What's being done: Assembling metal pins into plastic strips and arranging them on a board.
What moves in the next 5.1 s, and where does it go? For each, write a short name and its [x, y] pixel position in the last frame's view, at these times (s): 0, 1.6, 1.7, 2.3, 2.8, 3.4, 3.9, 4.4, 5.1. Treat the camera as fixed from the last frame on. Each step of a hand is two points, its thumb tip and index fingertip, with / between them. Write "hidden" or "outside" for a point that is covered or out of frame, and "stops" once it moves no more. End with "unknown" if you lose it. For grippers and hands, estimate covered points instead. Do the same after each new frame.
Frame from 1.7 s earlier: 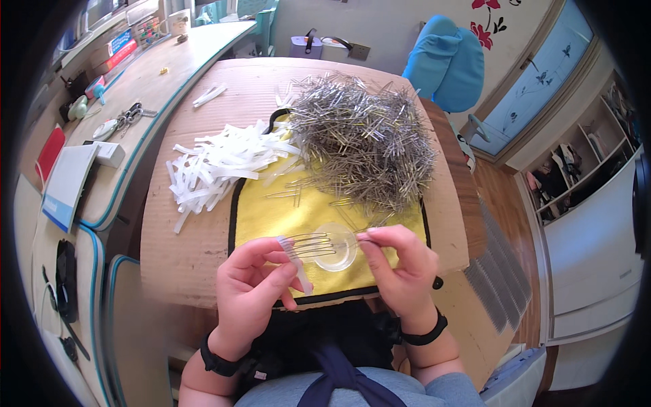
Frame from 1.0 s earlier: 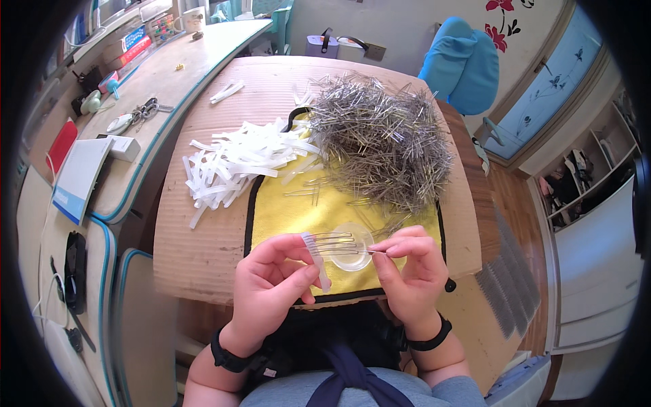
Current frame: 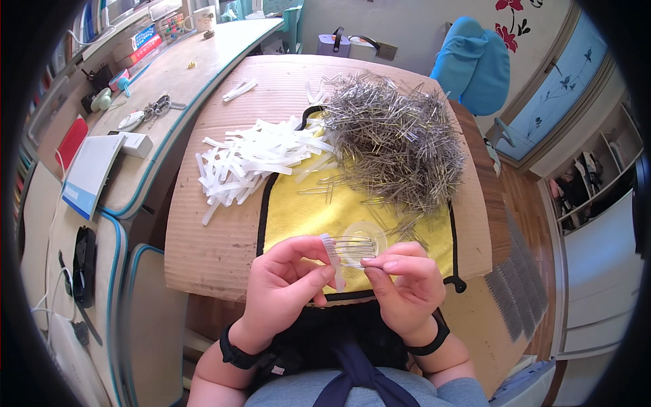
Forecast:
white plastic strip: [334, 260] [321, 260] [321, 255] [322, 251] [333, 256] [336, 260] [321, 252] stops
U-shaped metal pin: [353, 263] [342, 254] [342, 248] [344, 245] hidden hidden hidden hidden hidden
U-shaped metal pin: hidden hidden [403, 254] [363, 243] [356, 265] [355, 263] [344, 254] [346, 256] [344, 250]
left hand: [329, 271]/[328, 245] [317, 269]/[316, 247] [318, 265]/[317, 243] [318, 264]/[317, 236] [325, 270]/[324, 241] [330, 274]/[331, 246] [316, 264]/[314, 237] stops
right hand: [368, 269]/[388, 265] [451, 253]/[445, 241] [427, 260]/[421, 249] [381, 248]/[380, 240] [373, 269]/[394, 266] [367, 271]/[388, 263] [426, 237]/[427, 228] [427, 228]/[426, 222] [452, 253]/[449, 249]

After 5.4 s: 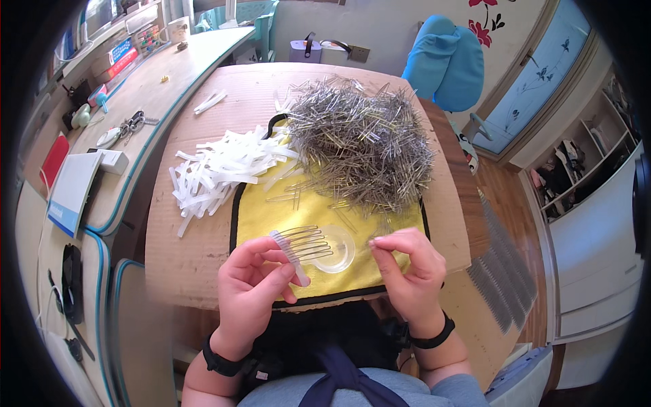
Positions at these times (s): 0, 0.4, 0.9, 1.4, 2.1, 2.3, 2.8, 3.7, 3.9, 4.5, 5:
white plastic strip: [291, 256] [291, 257] [292, 258] [297, 262] [302, 263] [301, 264] [287, 259] stops
U-shaped metal pin: [365, 244] [334, 243] [347, 246] [319, 269] [323, 269] [321, 270] [309, 264] [313, 263] [313, 262] [313, 261] [314, 257]
U-shaped metal pin: hidden hidden hidden hidden hidden hidden hidden hidden hidden [371, 236] [415, 227]
left hand: [287, 269]/[283, 243] [287, 268]/[283, 242] [288, 269]/[285, 246] [293, 272]/[289, 249] [298, 273]/[298, 256] [296, 273]/[296, 256] [284, 270]/[280, 249] [286, 267]/[280, 247] stops
right hand: [377, 251]/[379, 241] [354, 252]/[352, 242] [362, 252]/[368, 246] [336, 275]/[352, 269] [340, 275]/[368, 261] [340, 275]/[365, 261] [388, 257]/[396, 243] [416, 242]/[412, 224] [405, 244]/[404, 224] [385, 234]/[387, 227] [416, 227]/[418, 222]

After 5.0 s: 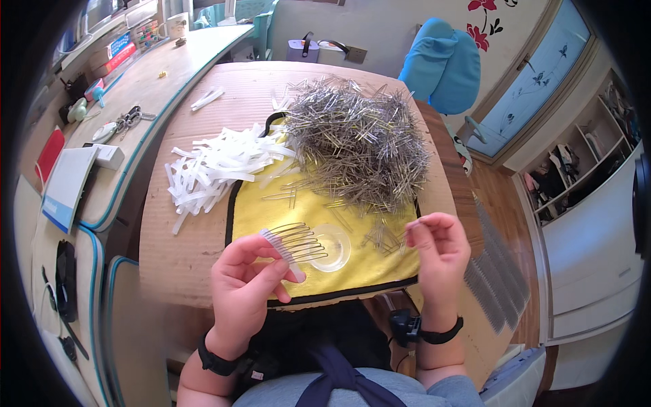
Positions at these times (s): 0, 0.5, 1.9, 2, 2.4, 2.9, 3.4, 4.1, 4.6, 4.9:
U-shaped metal pin: [411, 228] [332, 243] [304, 274] [307, 273] [312, 268] [312, 265] [312, 262] hidden hidden hidden
U-shaped metal pin: hidden hidden hidden hidden [397, 248] [411, 237] [336, 246] [339, 266] [316, 271] [316, 272]
right hand: [412, 227]/[414, 222] [350, 251]/[349, 241] [393, 247]/[398, 237] [410, 238]/[414, 230] [410, 240]/[413, 229] [426, 238]/[424, 232] [357, 249]/[358, 240] [349, 266]/[367, 264] [335, 275]/[351, 270] [334, 277]/[352, 273]

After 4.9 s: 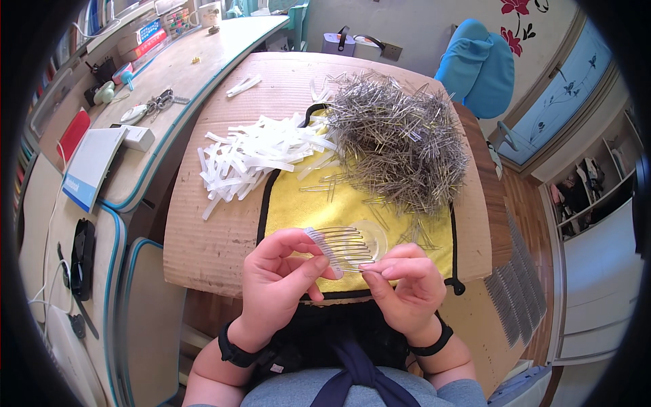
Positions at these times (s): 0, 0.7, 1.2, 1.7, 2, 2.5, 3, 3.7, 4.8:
white plastic strip: [325, 251] [312, 247] [315, 245] [316, 245] [316, 245] [322, 248] [330, 252] [351, 281] [474, 318]
U-shaped metal pin: [350, 268] [342, 262] [347, 258] [348, 254] hidden hidden hidden hidden hidden
U-shaped metal pin: hidden [419, 246] [394, 251] [369, 238] [375, 238] [355, 268] [353, 270] hidden hidden
left hand: [321, 261]/[316, 240] [312, 256]/[305, 233] [313, 256]/[305, 229] [312, 256]/[306, 230] [313, 254]/[305, 231] [319, 258]/[312, 233] [324, 261]/[319, 240] [338, 283]/[337, 256] [200, 209]/[197, 205]
right hand: [367, 273]/[387, 271] [439, 253]/[441, 245] [409, 249]/[413, 241] [388, 245]/[386, 236] [395, 244]/[400, 239] [372, 274]/[390, 270] [367, 277]/[387, 263] [364, 380]/[386, 234] [461, 342]/[484, 297]

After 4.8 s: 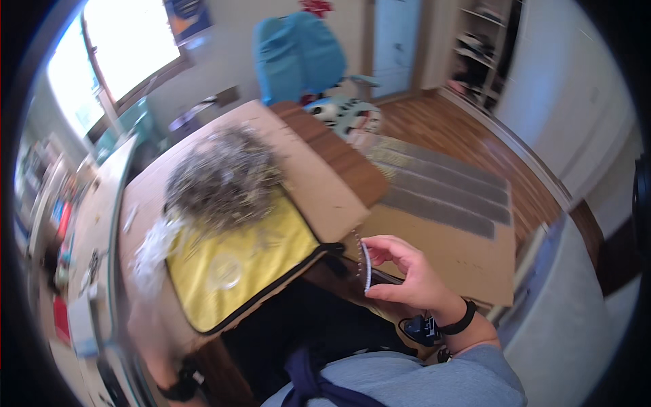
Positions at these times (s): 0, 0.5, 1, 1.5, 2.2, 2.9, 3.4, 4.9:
white plastic strip: [367, 268] [505, 238] [496, 236] hidden hidden hidden hidden hidden
white plastic strip: hidden hidden hidden hidden [215, 308] [219, 301] [228, 302] [224, 304]
U-shaped metal pin: hidden hidden hidden hidden [259, 241] [227, 275] [233, 271] [225, 280]
left hand: [151, 313]/[149, 312] [160, 322]/[146, 296] [145, 319]/[134, 303] [175, 318]/[166, 305] [211, 310]/[206, 295] [214, 302]/[209, 287] [222, 301]/[221, 286] [217, 303]/[213, 289]
right hand: [369, 295]/[365, 244] [503, 250]/[509, 229] [495, 248]/[495, 225] [437, 216]/[433, 195] [262, 242]/[261, 238] [243, 269]/[228, 268] [243, 269]/[241, 261] [274, 248]/[268, 246]

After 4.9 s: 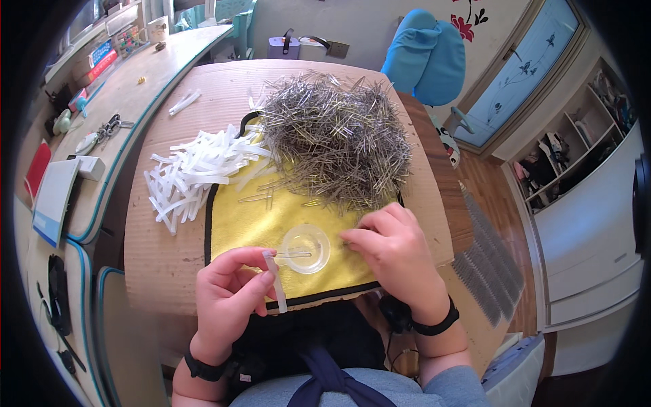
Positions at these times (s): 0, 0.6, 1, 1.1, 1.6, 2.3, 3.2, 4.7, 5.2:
U-shaped metal pin: hidden [300, 252] [304, 248] [306, 252] [294, 262] [289, 256] [289, 261] [293, 255] [295, 258]
U-shaped metal pin: hidden hidden hidden hidden hidden hidden [382, 238] [313, 259] [291, 266]
right hand: [365, 244]/[359, 238] [321, 253]/[318, 244] [324, 252]/[326, 244] [325, 253]/[333, 247] [311, 268]/[328, 260] [389, 225]/[393, 218] [392, 240]/[393, 227] [325, 259]/[339, 257] [309, 271]/[325, 265]

